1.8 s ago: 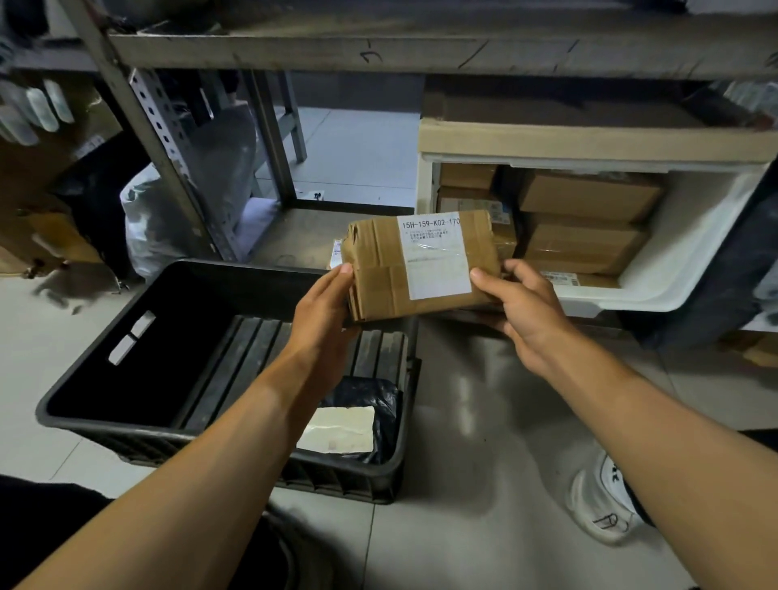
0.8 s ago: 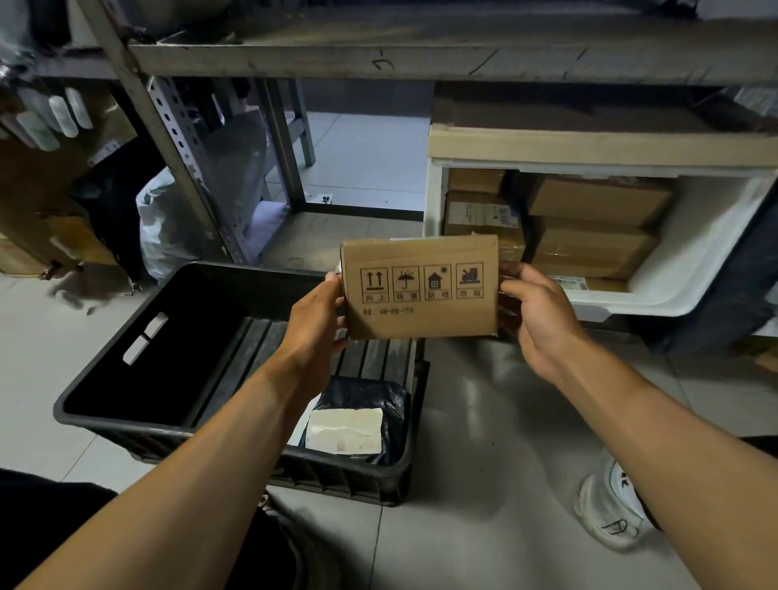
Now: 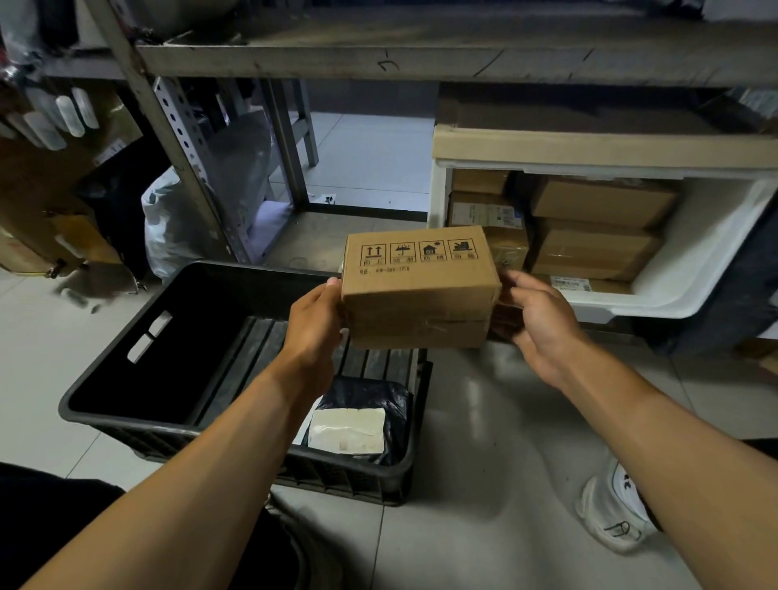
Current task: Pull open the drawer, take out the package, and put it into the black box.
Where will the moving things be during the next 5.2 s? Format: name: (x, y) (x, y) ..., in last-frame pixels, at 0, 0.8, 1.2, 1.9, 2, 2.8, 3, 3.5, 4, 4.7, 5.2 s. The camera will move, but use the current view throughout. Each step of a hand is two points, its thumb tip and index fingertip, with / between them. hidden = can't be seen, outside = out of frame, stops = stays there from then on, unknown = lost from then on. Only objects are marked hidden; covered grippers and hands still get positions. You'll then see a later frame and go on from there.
cardboard box with handling symbols and blue logo: (419, 287) (419, 291) (419, 298) (419, 298) (417, 299) (346, 304) (314, 304) (333, 288) (358, 296) (384, 342) (384, 342)
left hand: (338, 279)/(370, 286) (337, 285)/(372, 298) (329, 285)/(364, 294) (332, 285)/(366, 303) (329, 283)/(365, 297) (304, 296)/(315, 300) (289, 305)/(293, 311) (318, 316)/(314, 314) (355, 341)/(335, 320) (404, 302)/(398, 272) (494, 269)/(486, 241)
right hand: (504, 294)/(483, 269) (497, 298)/(481, 271) (497, 300)/(484, 278) (495, 300)/(475, 278) (498, 300)/(476, 279) (417, 295)/(412, 300) (368, 311)/(393, 299) (372, 325)/(382, 312) (382, 370)/(381, 324) (453, 340)/(454, 300) (531, 283)/(541, 254)

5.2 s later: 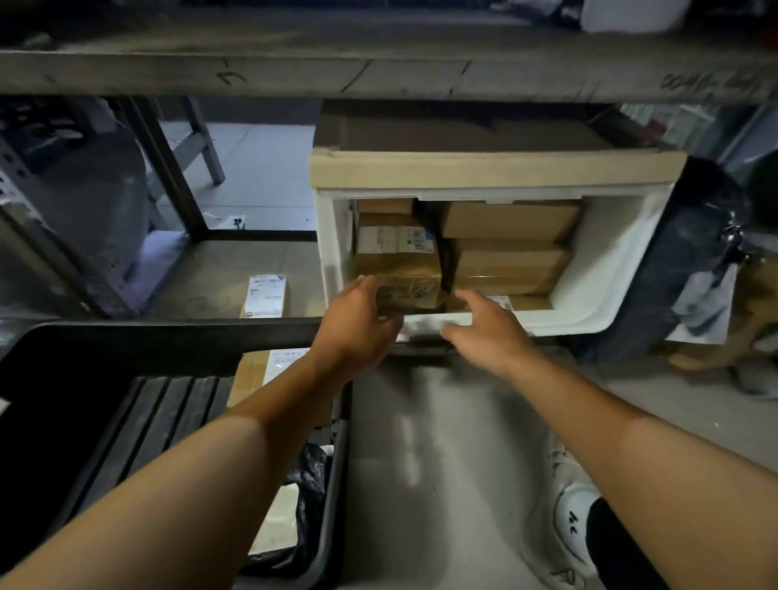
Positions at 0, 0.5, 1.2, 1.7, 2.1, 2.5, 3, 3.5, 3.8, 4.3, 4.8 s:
taped cardboard box with calligraphy and blue-marked label: (397, 259) (405, 254) (416, 316) (367, 358) (313, 337) (305, 323) (312, 314) (317, 324) (308, 336) (323, 327) (345, 329)
left hand: (399, 314)/(389, 279) (409, 270)/(388, 270) (377, 313)/(366, 316) (280, 323)/(307, 343) (207, 324)/(252, 330) (147, 324)/(224, 323) (205, 329)/(229, 330) (186, 333)/(237, 324) (179, 332)/(221, 330) (206, 337)/(238, 330) (223, 363)/(234, 313)
right hand: (444, 323)/(453, 285) (428, 275)/(435, 263) (464, 315)/(475, 300) (450, 302)/(449, 287) (393, 308)/(391, 282) (408, 316)/(383, 277) (404, 328)/(380, 308) (409, 309)/(385, 310) (395, 313)/(374, 318) (405, 307)/(393, 300) (442, 300)/(418, 298)

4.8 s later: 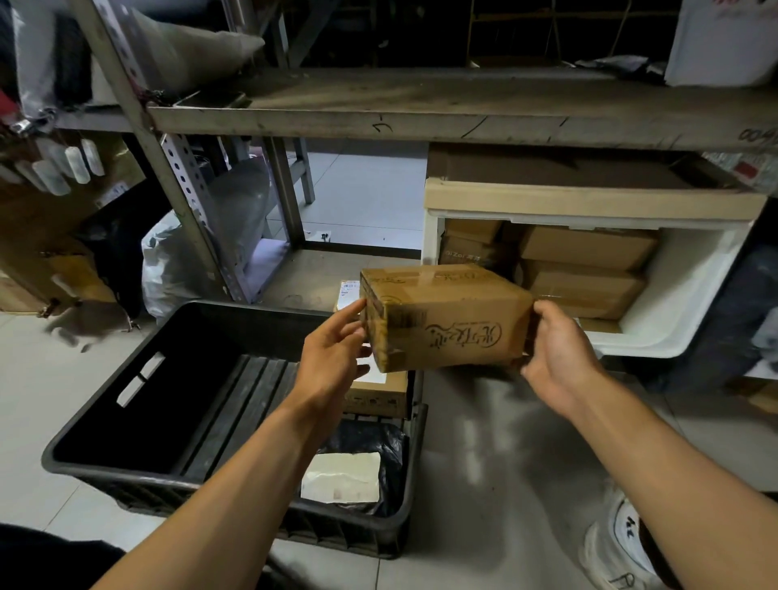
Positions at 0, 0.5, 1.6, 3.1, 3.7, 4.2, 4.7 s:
taped cardboard box with calligraphy and blue-marked label: (445, 317) (441, 307) (415, 309) (430, 301) (418, 293) (416, 313) (422, 297)
left hand: (359, 328)/(368, 294) (362, 310)/(373, 314) (355, 314)/(376, 322) (373, 286)/(384, 293) (339, 286)/(370, 303) (373, 292)/(382, 305) (381, 296)/(385, 303)
right hand: (530, 299)/(506, 299) (526, 309)/(503, 305) (479, 295)/(471, 300) (454, 301)/(487, 303) (461, 288)/(455, 291) (468, 277)/(449, 303) (455, 304)/(452, 308)

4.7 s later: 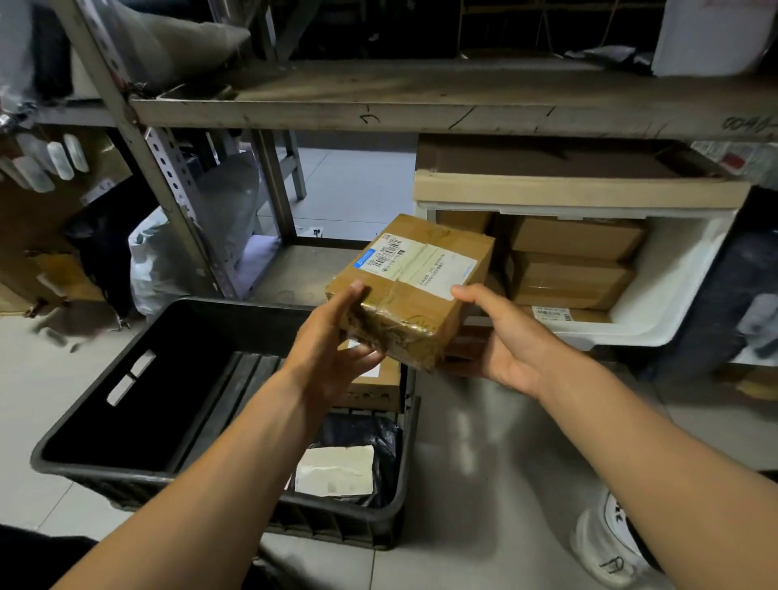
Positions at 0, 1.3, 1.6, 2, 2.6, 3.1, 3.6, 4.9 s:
taped cardboard box with calligraphy and blue-marked label: (411, 288) (327, 364) (348, 343) (353, 336) (354, 345) stops
long cardboard box with red-printed tape: (577, 237) (577, 237) (577, 237) (577, 237) (577, 237) (577, 237) (577, 237) (496, 290)
left hand: (370, 288)/(375, 296) (293, 357)/(290, 359) (320, 342)/(322, 332) (342, 362)/(317, 325) (345, 369)/(326, 315) (429, 352)/(428, 301) (528, 276)/(507, 246) (459, 278)/(438, 282)
right hand: (444, 295)/(441, 300) (363, 358)/(363, 364) (376, 358)/(390, 328) (372, 371)/(394, 329) (389, 369)/(404, 320) (489, 350)/(512, 311) (591, 266)/(620, 252) (567, 290)/(590, 287)

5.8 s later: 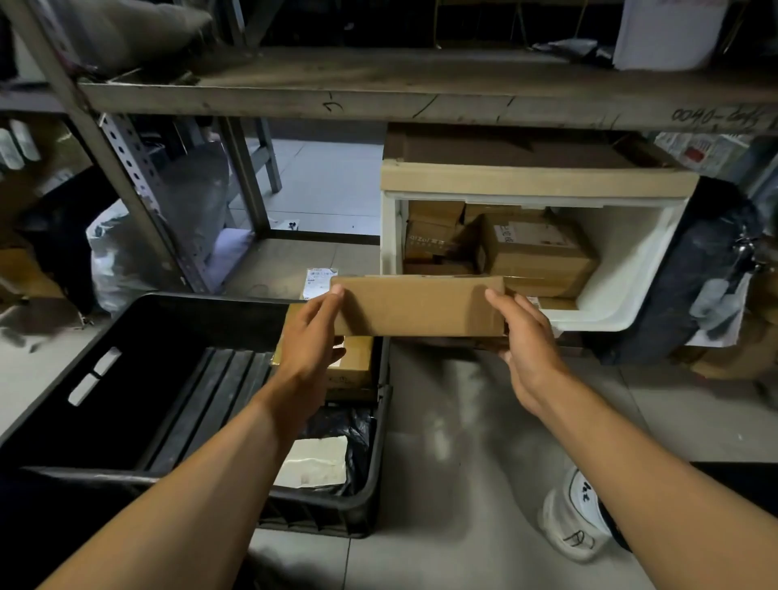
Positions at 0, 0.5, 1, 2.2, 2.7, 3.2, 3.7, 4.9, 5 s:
long cardboard box with red-printed tape: (418, 305) (413, 299) (409, 305) (412, 320) (405, 322) (415, 324) (422, 329) (277, 346) (258, 351)
left hand: (335, 284)/(344, 288) (327, 275)/(343, 287) (336, 299)/(343, 297) (328, 285)/(346, 299) (333, 299)/(357, 317) (349, 309)/(363, 328) (398, 340)/(397, 347) (226, 349)/(240, 349) (204, 353)/(219, 354)
right hand: (485, 288)/(476, 290) (486, 282)/(485, 284) (480, 298)/(476, 289) (487, 286)/(477, 291) (470, 307)/(472, 291) (461, 289)/(475, 277) (444, 307)/(461, 288) (295, 331)/(291, 320) (273, 338)/(274, 326)

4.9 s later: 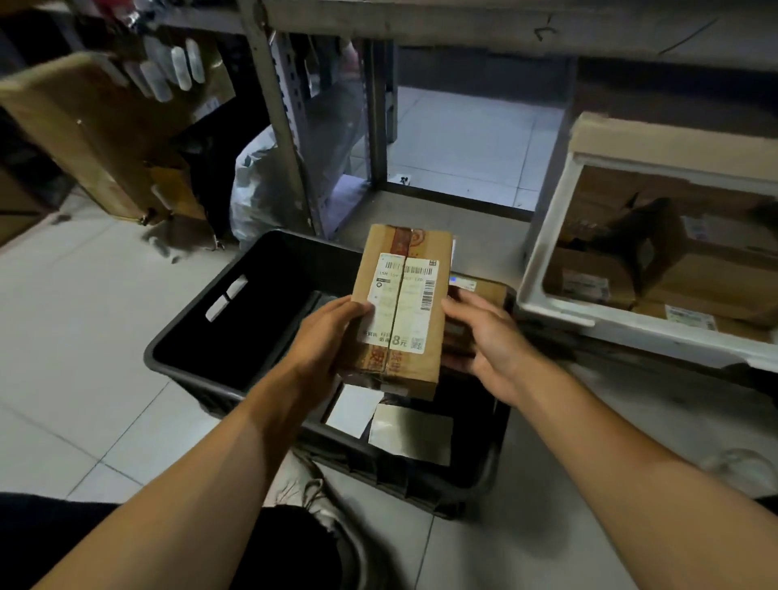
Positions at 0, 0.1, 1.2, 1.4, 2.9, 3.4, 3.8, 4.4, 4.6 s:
long cardboard box with red-printed tape: (400, 309) (378, 309) (357, 359) (368, 349) (362, 315) stops
cardboard box with large Chinese characters on its label: (717, 262) (717, 262) (717, 262) (717, 262) (717, 262) (717, 262) (701, 267) (679, 268) (695, 267)
left hand: (367, 305)/(376, 307) (343, 304)/(353, 307) (349, 373)/(342, 356) (351, 381)/(355, 347) (473, 363)/(465, 303) (650, 349)/(631, 287) (731, 292)/(695, 264) (684, 253)/(683, 251) (710, 251)/(689, 242)
right hand: (439, 302)/(434, 288) (412, 304)/(410, 290) (355, 369)/(353, 351) (364, 362)/(375, 338) (539, 391)/(551, 332) (683, 351)/(706, 308) outside outside outside

